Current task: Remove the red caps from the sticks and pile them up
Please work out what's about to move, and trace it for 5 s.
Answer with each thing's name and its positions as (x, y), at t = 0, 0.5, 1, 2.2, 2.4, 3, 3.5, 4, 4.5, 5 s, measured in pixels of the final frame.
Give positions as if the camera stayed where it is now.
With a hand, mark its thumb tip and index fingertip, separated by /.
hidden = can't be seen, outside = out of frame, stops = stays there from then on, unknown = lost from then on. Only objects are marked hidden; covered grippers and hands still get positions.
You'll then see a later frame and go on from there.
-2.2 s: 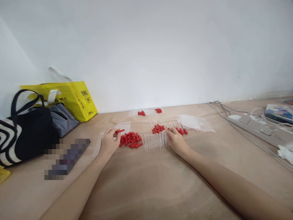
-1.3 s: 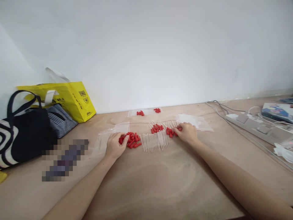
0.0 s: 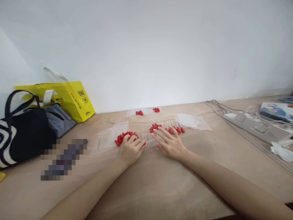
red rubber cap: (143, 144) (148, 145) (148, 147) (121, 132) (124, 136) hidden hidden hidden hidden hidden
clear glass stick: (151, 141) (155, 144) (155, 146) (166, 133) (165, 136) hidden hidden hidden hidden hidden
red rubber cap: hidden hidden hidden hidden hidden hidden (174, 130) (174, 130) (162, 132) (141, 144)
clear glass stick: hidden hidden hidden hidden hidden hidden hidden hidden (157, 126) (150, 139)
left hand: (145, 144)/(146, 142) (146, 144)/(151, 142) (144, 146)/(151, 147) (123, 134)/(122, 133) (129, 136)/(127, 136) (135, 141)/(133, 140) (166, 158)/(167, 145) (171, 145)/(170, 137) (161, 137)/(162, 137) (145, 143)/(144, 144)
right hand: (158, 144)/(153, 137) (157, 144)/(153, 143) (158, 144)/(156, 146) (168, 133)/(166, 134) (167, 135)/(166, 135) (172, 130)/(172, 132) (170, 132)/(172, 133) (174, 130)/(173, 131) (166, 134)/(164, 135) (161, 142)/(157, 136)

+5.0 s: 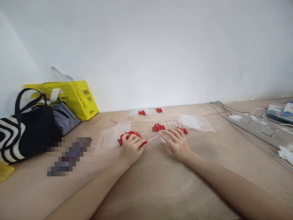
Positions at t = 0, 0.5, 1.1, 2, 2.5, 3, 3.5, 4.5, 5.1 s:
red rubber cap: (144, 144) (150, 146) (150, 148) (124, 131) (121, 133) hidden hidden hidden hidden
clear glass stick: (152, 139) (157, 145) (157, 147) (167, 133) (164, 137) hidden hidden hidden hidden
red rubber cap: hidden hidden hidden hidden hidden hidden (156, 126) (149, 145) (149, 148)
left hand: (148, 142)/(146, 144) (149, 146)/(154, 144) (145, 147)/(152, 148) (123, 133)/(123, 130) (126, 132)/(123, 132) (150, 128)/(149, 128) (155, 127)/(150, 122) (149, 146)/(152, 141) (147, 147)/(151, 149)
right hand: (163, 142)/(159, 136) (159, 146)/(152, 144) (158, 147)/(156, 148) (170, 134)/(167, 136) (165, 136)/(163, 138) (176, 132)/(173, 133) (171, 135)/(170, 137) (159, 144)/(152, 144) (159, 146)/(155, 147)

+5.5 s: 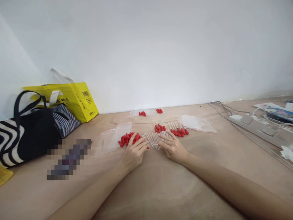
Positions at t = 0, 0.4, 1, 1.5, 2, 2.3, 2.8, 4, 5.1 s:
red rubber cap: (147, 148) (131, 135) (128, 136) hidden hidden hidden hidden hidden hidden
clear glass stick: (157, 145) (164, 135) (159, 138) hidden hidden hidden hidden hidden hidden
red rubber cap: hidden hidden hidden (163, 127) (159, 129) (158, 133) (152, 147) (154, 149) (134, 138)
clear glass stick: hidden hidden hidden hidden (153, 122) (154, 124) (159, 146) (160, 148) (159, 137)
left hand: (146, 148)/(150, 148) (135, 139)/(139, 131) (133, 136)/(131, 137) (134, 137)/(133, 137) (151, 138)/(152, 140) (158, 134)/(159, 136) (153, 148)/(153, 149) (151, 150)/(157, 150) (137, 139)/(137, 138)
right hand: (162, 146)/(158, 147) (166, 139)/(159, 133) (160, 140)/(158, 142) (163, 125)/(165, 127) (162, 129)/(162, 132) (163, 140)/(163, 140) (163, 147)/(159, 143) (166, 148)/(160, 150) (161, 139)/(159, 142)

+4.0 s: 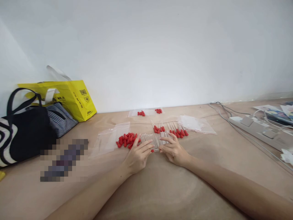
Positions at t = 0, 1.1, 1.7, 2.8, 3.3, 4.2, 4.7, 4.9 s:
red rubber cap: (152, 150) (132, 139) hidden hidden hidden hidden hidden hidden
clear glass stick: (158, 150) (158, 138) hidden hidden hidden hidden hidden hidden
red rubber cap: hidden hidden hidden (155, 137) (148, 145) (151, 149) stops
clear glass stick: hidden hidden hidden (153, 125) (155, 143) (157, 148) stops
left hand: (149, 152)/(156, 152) (135, 140)/(135, 139) (140, 148)/(139, 143) (157, 140)/(155, 136) (146, 145)/(150, 144) (150, 149)/(153, 148) (147, 149)/(151, 151) (147, 149)/(151, 151)
right hand: (164, 149)/(159, 151) (159, 140)/(157, 143) (168, 126)/(168, 128) (155, 133)/(156, 139) (161, 144)/(157, 138) (162, 146)/(157, 147) stops

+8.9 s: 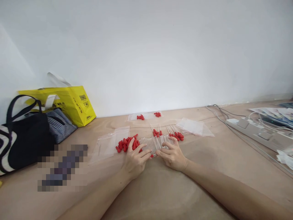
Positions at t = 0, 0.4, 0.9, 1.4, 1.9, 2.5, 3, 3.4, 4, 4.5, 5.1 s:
red rubber cap: (152, 156) (142, 148) (125, 143) (128, 151) (123, 151) hidden hidden hidden hidden hidden hidden
clear glass stick: (158, 154) (160, 139) (152, 142) hidden hidden hidden hidden hidden hidden hidden hidden
red rubber cap: hidden hidden hidden hidden (183, 133) (182, 133) (157, 135) (144, 147) (149, 153) stops
clear glass stick: hidden hidden hidden hidden hidden hidden (153, 128) (153, 142) (156, 152) (157, 154) (157, 154)
left hand: (149, 154)/(152, 156) (142, 149)/(145, 145) (129, 141)/(128, 139) (126, 153)/(127, 151) (124, 154)/(124, 150) (141, 156)/(142, 155) (162, 138)/(166, 142) (147, 146)/(146, 147) (147, 153)/(151, 150) (146, 155)/(152, 156) (148, 157)/(150, 160)
right hand: (162, 152)/(157, 153) (163, 143)/(156, 138) (154, 146)/(151, 147) (172, 134)/(171, 135) (178, 133)/(182, 136) (178, 133)/(180, 137) (164, 139)/(163, 143) (163, 147)/(162, 144) (160, 151)/(155, 151) (161, 151)/(157, 153) (158, 153)/(157, 153)

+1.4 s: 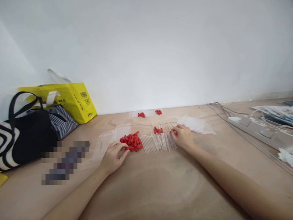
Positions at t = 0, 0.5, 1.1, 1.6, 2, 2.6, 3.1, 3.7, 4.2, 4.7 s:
red rubber cap: hidden (184, 130) (182, 131) (158, 132) (145, 144) (150, 150) (151, 151) (151, 152) (131, 142) (119, 136)
clear glass stick: hidden hidden hidden (154, 126) (154, 139) (156, 148) (157, 150) (157, 151) (167, 138) (150, 139)
left hand: (127, 150)/(128, 148) (125, 150)/(125, 146) (142, 152)/(143, 152) (163, 135)/(166, 139) (148, 143)/(147, 144) (148, 149)/(152, 147) (147, 152)/(152, 152) (148, 153)/(151, 156) (136, 144)/(139, 140) (119, 138)/(118, 136)
right hand: (173, 131)/(171, 132) (178, 130)/(183, 133) (178, 131)/(180, 134) (165, 136)/(163, 140) (163, 144)/(162, 141) (160, 148)/(156, 148) (162, 148)/(158, 150) (159, 150)/(157, 150) (170, 141)/(164, 136) (153, 142)/(150, 143)

